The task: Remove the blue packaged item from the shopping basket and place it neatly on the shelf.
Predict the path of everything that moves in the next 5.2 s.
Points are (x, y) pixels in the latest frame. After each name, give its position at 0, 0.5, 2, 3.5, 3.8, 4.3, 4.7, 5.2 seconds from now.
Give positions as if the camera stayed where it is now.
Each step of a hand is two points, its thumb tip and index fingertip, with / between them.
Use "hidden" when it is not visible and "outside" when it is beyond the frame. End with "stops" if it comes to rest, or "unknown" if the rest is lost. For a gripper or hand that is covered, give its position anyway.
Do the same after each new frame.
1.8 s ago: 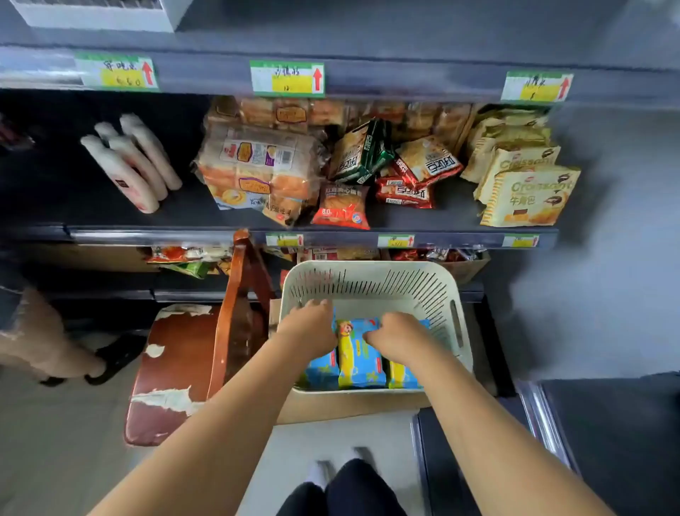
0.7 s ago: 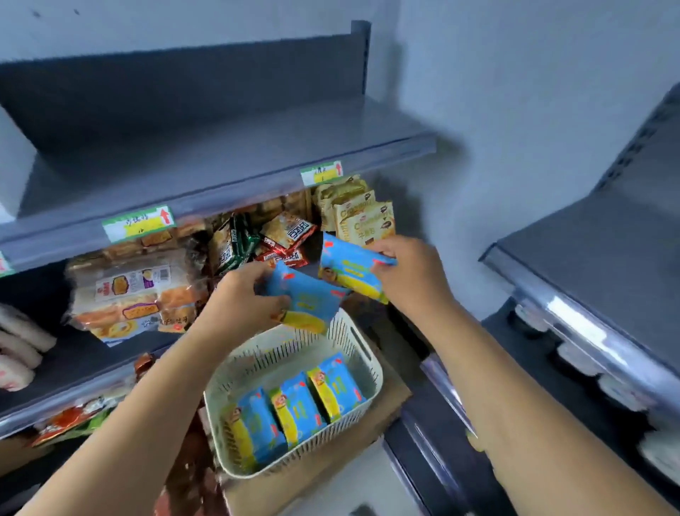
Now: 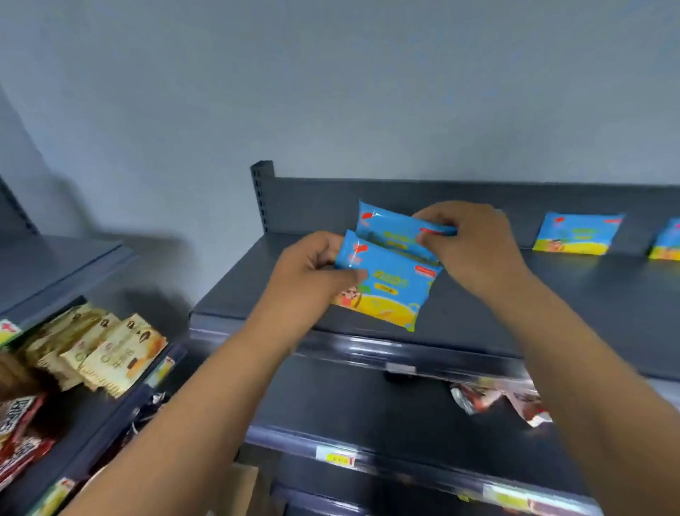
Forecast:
blue and yellow wipes pack: (385, 282) (552, 234) (479, 216) (490, 204) stops
blue and yellow wipes pack: (399, 233) (506, 217) (464, 212) (464, 203) (464, 203) hidden hidden hidden
left hand: (357, 278)/(355, 260) (490, 251)/(491, 238) (444, 232)/(439, 224) (437, 193)/(413, 196) (395, 188)/(362, 179) (171, 292)/(142, 329) outside outside
right hand: (425, 236)/(412, 226) (525, 211)/(522, 205) (482, 223)/(474, 208) (470, 191)/(476, 182) (411, 177)/(413, 151) (179, 264)/(194, 259) outside/(13, 460) outside/(128, 514)

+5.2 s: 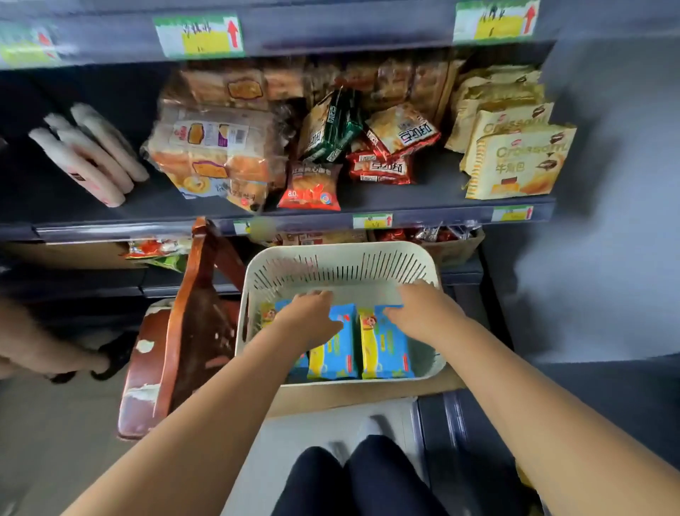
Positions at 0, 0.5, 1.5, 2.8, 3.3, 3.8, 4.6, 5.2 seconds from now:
blue and yellow wipes pack: (333, 344) (334, 350) (600, 256) hidden hidden hidden hidden hidden
blue and yellow wipes pack: (385, 343) (376, 343) outside hidden hidden hidden hidden hidden
left hand: (340, 321)/(328, 300) (343, 340)/(337, 320) (506, 226)/(468, 182) unknown
right hand: (382, 308)/(399, 304) (390, 355)/(390, 327) outside unknown

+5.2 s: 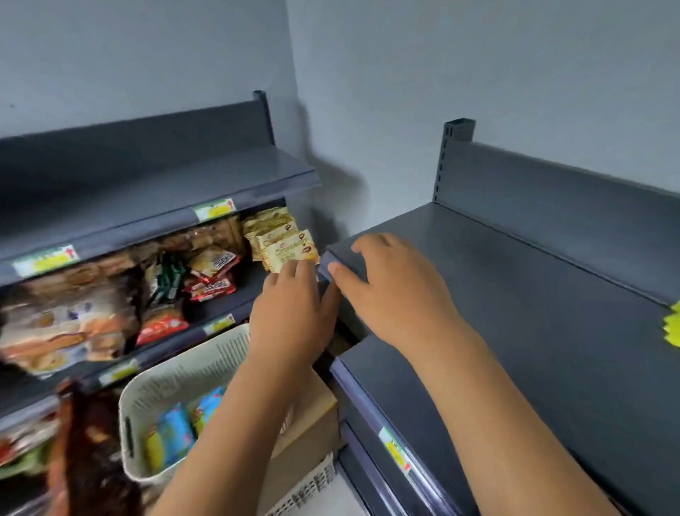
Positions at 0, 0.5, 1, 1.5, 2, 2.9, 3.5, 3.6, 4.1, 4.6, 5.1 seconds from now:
blue and yellow wipes pack: (170, 436) (170, 436) (170, 436) (165, 447) (142, 374) (369, 355) outside outside outside outside outside
blue and yellow wipes pack: (208, 409) (208, 409) (208, 409) (203, 427) (186, 334) (441, 258) outside outside outside outside outside
left hand: (332, 280)/(315, 277) (136, 396)/(129, 388) (169, 429)/(165, 409) (181, 442)/(164, 419) (148, 369)/(135, 367) (351, 324)/(328, 317) outside outside outside outside outside
right hand: (335, 259)/(356, 250) (151, 361)/(177, 352) (192, 406)/(203, 409) (211, 434)/(214, 428) (204, 337)/(199, 334) (478, 285)/(461, 255) outside outside outside outside outside

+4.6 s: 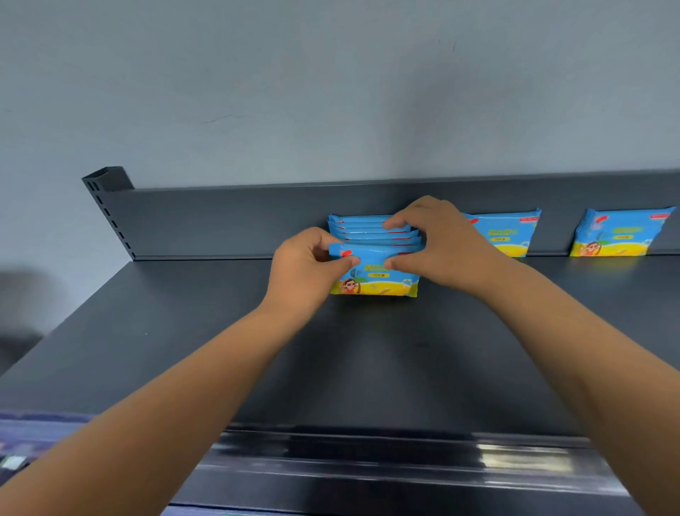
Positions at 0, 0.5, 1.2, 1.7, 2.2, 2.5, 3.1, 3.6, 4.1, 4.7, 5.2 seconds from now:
blue and yellow wipes pack: outside outside outside outside outside outside outside outside outside (341, 300) (374, 283)
blue and yellow wipes pack: outside outside outside outside outside outside outside outside (38, 411) (437, 203) (408, 214)
left hand: (352, 262)/(341, 257) (348, 264)/(328, 238) (37, 355)/outside outside outside outside outside outside outside (313, 296)/(310, 280) (345, 282)/(344, 269)
right hand: (387, 264)/(385, 226) (391, 257)/(395, 211) (51, 344)/(61, 285) outside outside outside outside outside (96, 415)/(50, 418) (474, 214)/(472, 195) (447, 222)/(442, 208)

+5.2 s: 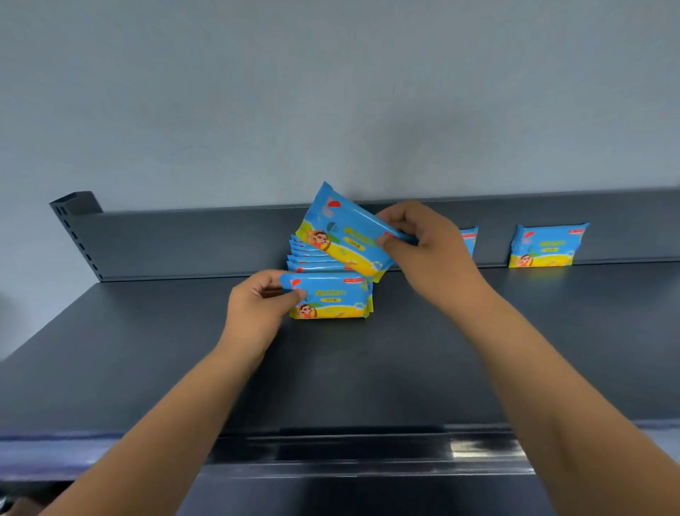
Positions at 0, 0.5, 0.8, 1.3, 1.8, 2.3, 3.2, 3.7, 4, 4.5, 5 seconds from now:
blue and yellow wipes pack: (327, 296) (321, 297) (319, 276) (311, 271) hidden hidden hidden hidden hidden hidden hidden
blue and yellow wipes pack: (348, 233) (333, 284) (329, 301) (319, 301) (325, 309) stops
left hand: (302, 296)/(300, 284) (302, 319)/(291, 293) (307, 315)/(297, 291) (300, 296)/(272, 254) (62, 392)/(25, 361) outside outside outside outside outside outside
right hand: (384, 239)/(378, 228) (354, 272)/(346, 259) (347, 286)/(342, 274) (326, 281)/(337, 248) (51, 378)/(84, 332) outside outside outside outside outside outside

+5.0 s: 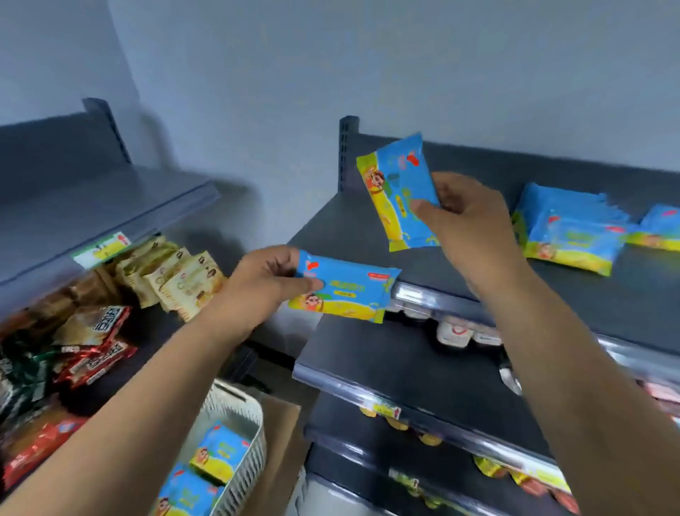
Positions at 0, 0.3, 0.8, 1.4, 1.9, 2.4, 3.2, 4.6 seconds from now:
blue and yellow wipes pack: (345, 288) (493, 261) (586, 253) (603, 254) (601, 250) (607, 243) hidden hidden
blue and yellow wipes pack: (402, 195) (567, 190) (601, 234) (592, 227) (592, 227) hidden hidden hidden
blue and yellow wipes pack: (185, 495) (185, 495) (185, 495) (185, 495) (185, 495) (185, 495) (185, 495) (176, 480)
blue and yellow wipes pack: (220, 452) (220, 452) (220, 452) (220, 452) (220, 452) (220, 452) (220, 452) (201, 435)
left hand: (322, 287)/(316, 285) (454, 260)/(458, 260) (544, 250)/(547, 238) (565, 253)/(567, 241) (566, 246)/(542, 234) (514, 221)/(481, 207) (105, 360)/(66, 366) (166, 483)/(151, 481)
right hand: (416, 203)/(412, 186) (590, 199)/(599, 177) (605, 235)/(609, 220) (632, 218)/(634, 211) (611, 259)/(626, 220) (546, 207)/(549, 186) (140, 331)/(144, 300) (216, 430)/(214, 421)

